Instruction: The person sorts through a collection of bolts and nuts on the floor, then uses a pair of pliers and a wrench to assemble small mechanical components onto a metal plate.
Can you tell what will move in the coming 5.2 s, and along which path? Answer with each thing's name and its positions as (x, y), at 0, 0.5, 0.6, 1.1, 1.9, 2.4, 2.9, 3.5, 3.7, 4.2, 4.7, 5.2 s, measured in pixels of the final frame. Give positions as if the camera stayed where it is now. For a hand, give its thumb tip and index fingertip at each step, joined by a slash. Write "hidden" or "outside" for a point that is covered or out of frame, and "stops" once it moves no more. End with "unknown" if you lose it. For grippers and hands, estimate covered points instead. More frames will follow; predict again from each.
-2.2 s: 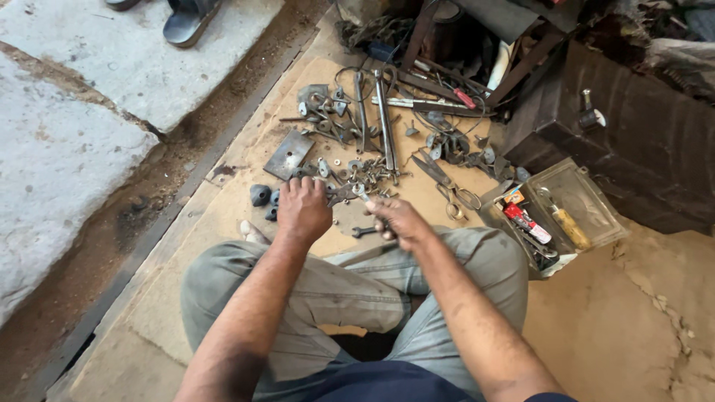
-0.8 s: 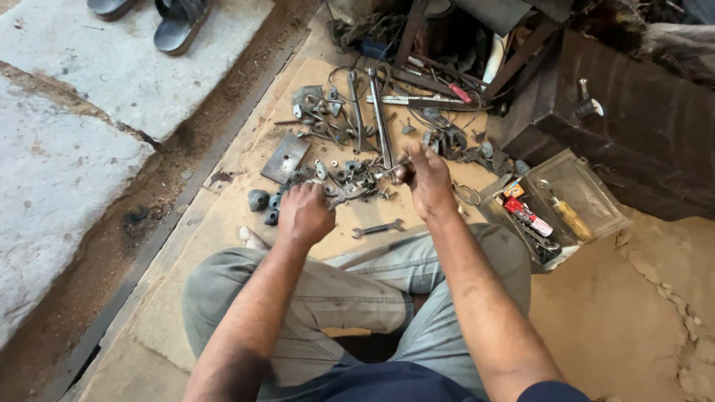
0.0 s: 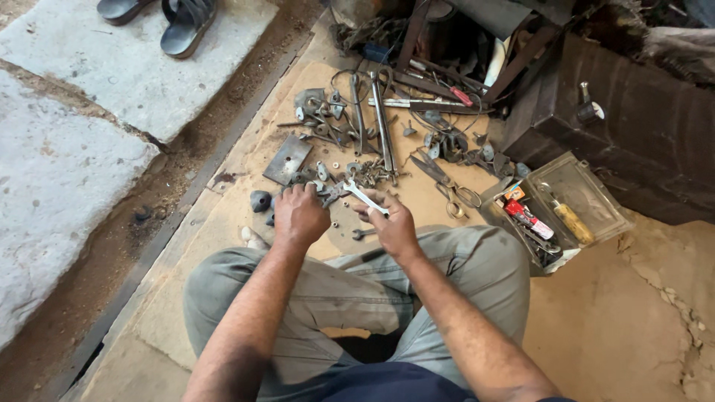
silver open-ended wrench: (365, 199) (368, 191) (369, 187) (382, 190) (377, 190) (372, 201) (403, 179) (374, 190) (359, 199) (354, 209) (390, 202) (362, 216)
dark metal pliers: (331, 197) (328, 194) (328, 192) (348, 216) (338, 198) (335, 198) (345, 203) (328, 192) (328, 191) (332, 194) (345, 208) (333, 194)
small bolt and nut assembly: (346, 186) (345, 183) (345, 180) (370, 210) (358, 187) (354, 188) (369, 195) (346, 182) (347, 181) (350, 187) (368, 203) (355, 188)
left hand: (319, 206)/(312, 192) (322, 205)/(312, 193) (322, 203)/(314, 192) (340, 220)/(337, 209) (333, 210)/(323, 196) (330, 211)/(322, 194) (338, 213)/(330, 202) (321, 204)/(313, 189) (321, 202)/(311, 189) (320, 205)/(312, 191) (332, 215)/(329, 201) (320, 204)/(313, 191)
right hand: (370, 207)/(364, 192) (378, 203)/(376, 190) (376, 201)/(376, 188) (395, 161)/(389, 172) (377, 194)/(380, 190) (368, 203)/(369, 197) (424, 169)/(414, 171) (372, 196)/(367, 195) (365, 205)/(362, 196) (357, 212)/(358, 208) (393, 201)/(392, 203) (361, 214)/(358, 216)

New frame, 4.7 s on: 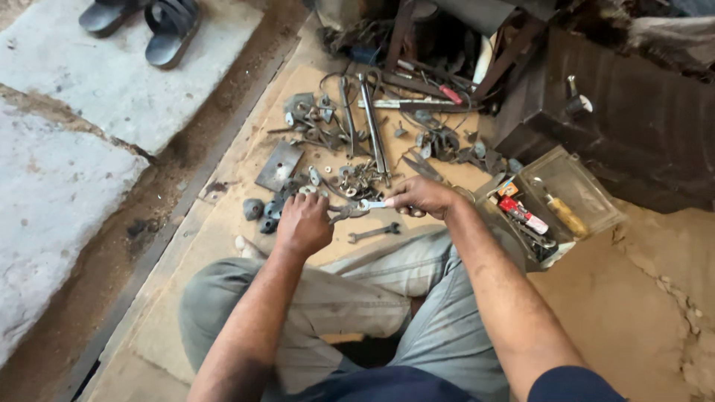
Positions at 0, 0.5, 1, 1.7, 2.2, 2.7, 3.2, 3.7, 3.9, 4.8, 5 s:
silver open-ended wrench: (385, 204) (358, 220) (340, 219) (356, 222) (389, 191) (361, 231) (358, 230) (355, 227) (358, 225) (369, 207) (368, 220)
dark metal pliers: (340, 213) (327, 199) (326, 201) (330, 205) (330, 204) (333, 208) (334, 208) (334, 208) (335, 207) (329, 201) (328, 199)
small bolt and nut assembly: (363, 207) (349, 192) (346, 194) (351, 199) (353, 199) (354, 203) (354, 203) (354, 203) (355, 201) (352, 193) (349, 194)
left hand: (327, 221)/(323, 206) (314, 211)/(307, 197) (313, 209)/(308, 197) (315, 214)/(312, 201) (313, 212)/(311, 201) (318, 214)/(314, 200) (317, 214)/(314, 202) (319, 214)/(316, 201) (319, 216)/(315, 202) (313, 208)/(310, 195) (314, 208)/(308, 195)
right hand: (388, 203)/(387, 205) (356, 218)/(353, 221) (338, 217)/(333, 219) (351, 223)/(350, 222) (393, 195)/(383, 186) (356, 220)/(355, 227) (355, 220)/(354, 227) (353, 219)/(351, 226) (346, 219)/(347, 224) (362, 212)/(362, 216) (359, 211)/(359, 220)

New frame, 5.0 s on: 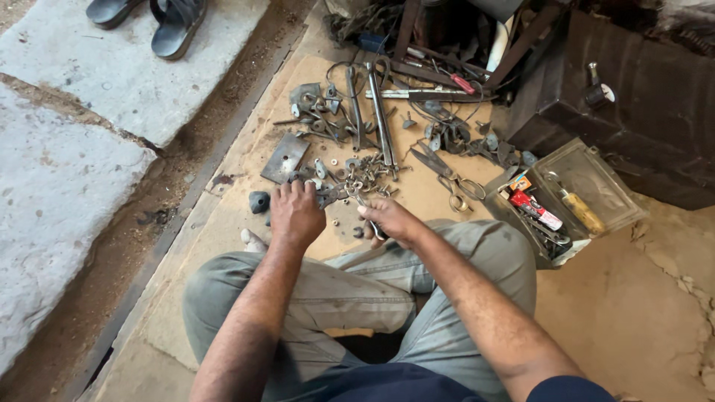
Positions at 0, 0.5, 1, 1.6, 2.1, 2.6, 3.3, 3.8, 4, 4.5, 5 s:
silver open-ended wrench: (370, 218) (359, 221) (351, 220) (361, 212) (382, 199) (370, 202) (351, 207) (352, 212) (356, 210) (370, 198) (363, 197)
dark metal pliers: (328, 197) (332, 198) (333, 202) (332, 200) (352, 224) (338, 225) (322, 199) (324, 199) (325, 198) (349, 226) (337, 211)
small bolt and nut assembly: (351, 191) (353, 194) (353, 195) (351, 195) (373, 223) (361, 208) (343, 187) (344, 188) (344, 189) (370, 224) (357, 205)
left hand: (314, 205)/(309, 192) (315, 206)/(312, 194) (317, 209)/(315, 196) (316, 209)/(312, 195) (336, 227)/(336, 211) (335, 224)/(330, 212) (316, 206)/(307, 193) (316, 209)/(307, 196) (315, 209)/(307, 196) (333, 229)/(332, 216) (329, 226)/(326, 207)
right hand: (361, 208)/(361, 218) (353, 209)/(350, 216) (344, 212)/(342, 218) (354, 209)/(354, 214) (383, 174)/(386, 178) (326, 196)/(338, 188) (356, 231)/(354, 227) (355, 232)/(360, 220) (366, 225)/(369, 215) (368, 172)/(365, 166) (308, 206)/(314, 190)

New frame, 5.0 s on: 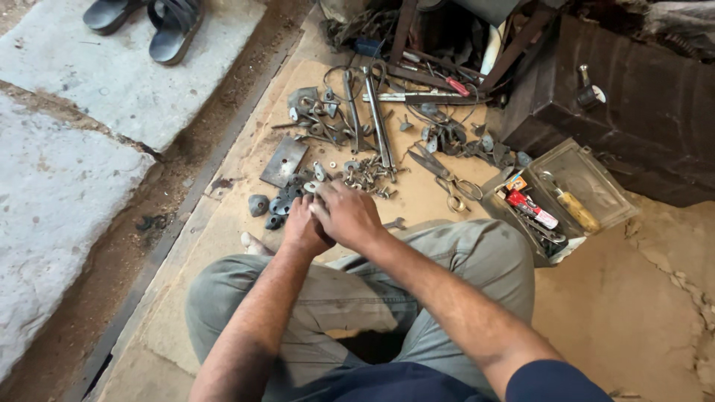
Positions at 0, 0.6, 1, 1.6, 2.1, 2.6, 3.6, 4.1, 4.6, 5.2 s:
silver open-ended wrench: (367, 197) (357, 197) (378, 181) (376, 206) (383, 183) (364, 199) (382, 189) (394, 179) (370, 199) (385, 198)
dark metal pliers: (341, 212) (326, 194) (336, 195) (354, 226) (331, 195) (331, 199) (350, 214) (338, 204) (330, 196) (345, 209)
small bolt and nut assembly: (361, 205) (345, 183) (356, 185) (378, 226) (353, 184) (350, 189) (371, 208) (361, 197) (351, 188) (366, 204)
left hand: (333, 226)/(330, 208) (319, 208)/(309, 194) (325, 208)/(316, 196) (346, 230)/(343, 221) (320, 207)/(312, 197) (322, 210)/(312, 198) (337, 221)/(333, 213) (325, 214)/(320, 201) (320, 209)/(311, 194) (329, 218)/(328, 202)
right hand: (314, 206)/(319, 190) (363, 221)/(358, 209) (394, 189)/(394, 178) (374, 190)/(360, 186) (392, 194)/(389, 175) (374, 215)/(364, 194) (395, 179)/(375, 172) (400, 187)/(400, 181) (373, 208)/(375, 193) (389, 205)/(383, 193)

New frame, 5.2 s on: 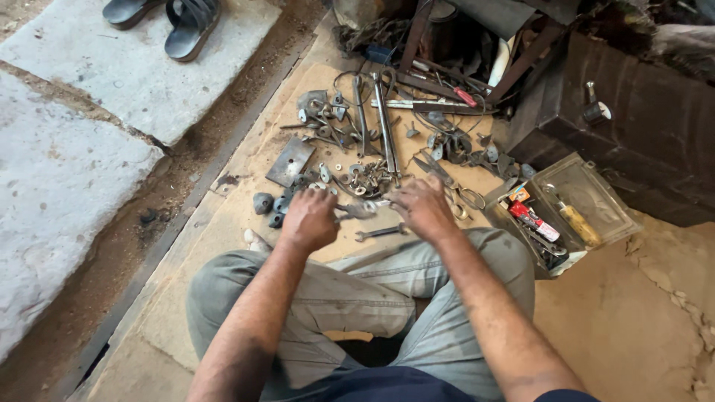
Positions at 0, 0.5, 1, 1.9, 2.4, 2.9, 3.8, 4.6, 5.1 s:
silver open-ended wrench: (389, 202) (403, 199) (369, 218) (359, 216) (384, 193) (373, 197) (349, 205) (395, 184) (378, 210)
dark metal pliers: (349, 211) (346, 212) (333, 199) (333, 202) (352, 220) (352, 226) (326, 197) (340, 207) (340, 205)
small bolt and nut assembly: (370, 208) (368, 209) (355, 191) (352, 195) (373, 216) (362, 206) (344, 187) (364, 198) (358, 198)
left hand: (332, 219)/(332, 204) (329, 218)/(328, 206) (320, 210)/(314, 195) (320, 212)/(315, 198) (339, 228)/(335, 212) (337, 229)/(337, 214) (320, 207)/(313, 192) (325, 219)/(318, 205) (327, 216)/(320, 203)
right hand: (392, 209)/(387, 197) (407, 203)/(405, 196) (372, 216)/(369, 221) (358, 215)/(356, 218) (398, 170)/(396, 173) (333, 189)/(347, 182) (350, 240)/(343, 230) (417, 173)/(412, 172) (349, 190)/(366, 205)

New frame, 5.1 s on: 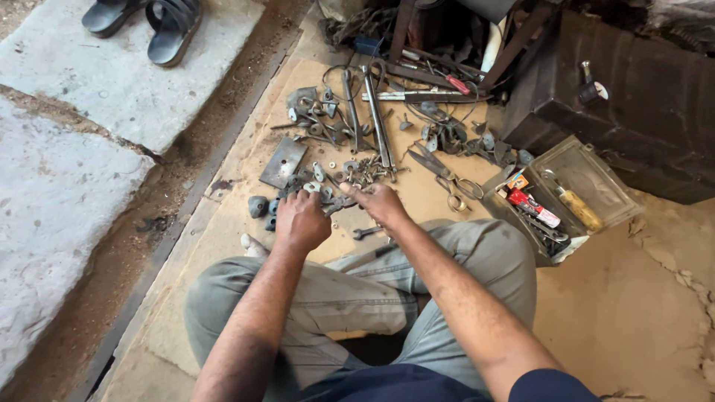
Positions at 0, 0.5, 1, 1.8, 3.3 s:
silver open-ended wrench: (374, 208) (374, 217) (376, 217) (397, 193) (360, 193)
dark metal pliers: (335, 205) (335, 204) (337, 204) (329, 199) (320, 196)
small bolt and nut assembly: (353, 197) (355, 196) (356, 195) (353, 187) (336, 182)
left hand: (323, 217)/(315, 204) (322, 214)/(315, 198) (323, 215)/(315, 199) (318, 213)/(310, 204) (318, 209)/(302, 195)
right hand: (343, 189)/(362, 203) (347, 186)/(352, 197) (350, 184)/(356, 199) (405, 170)/(403, 177) (377, 197)/(366, 193)

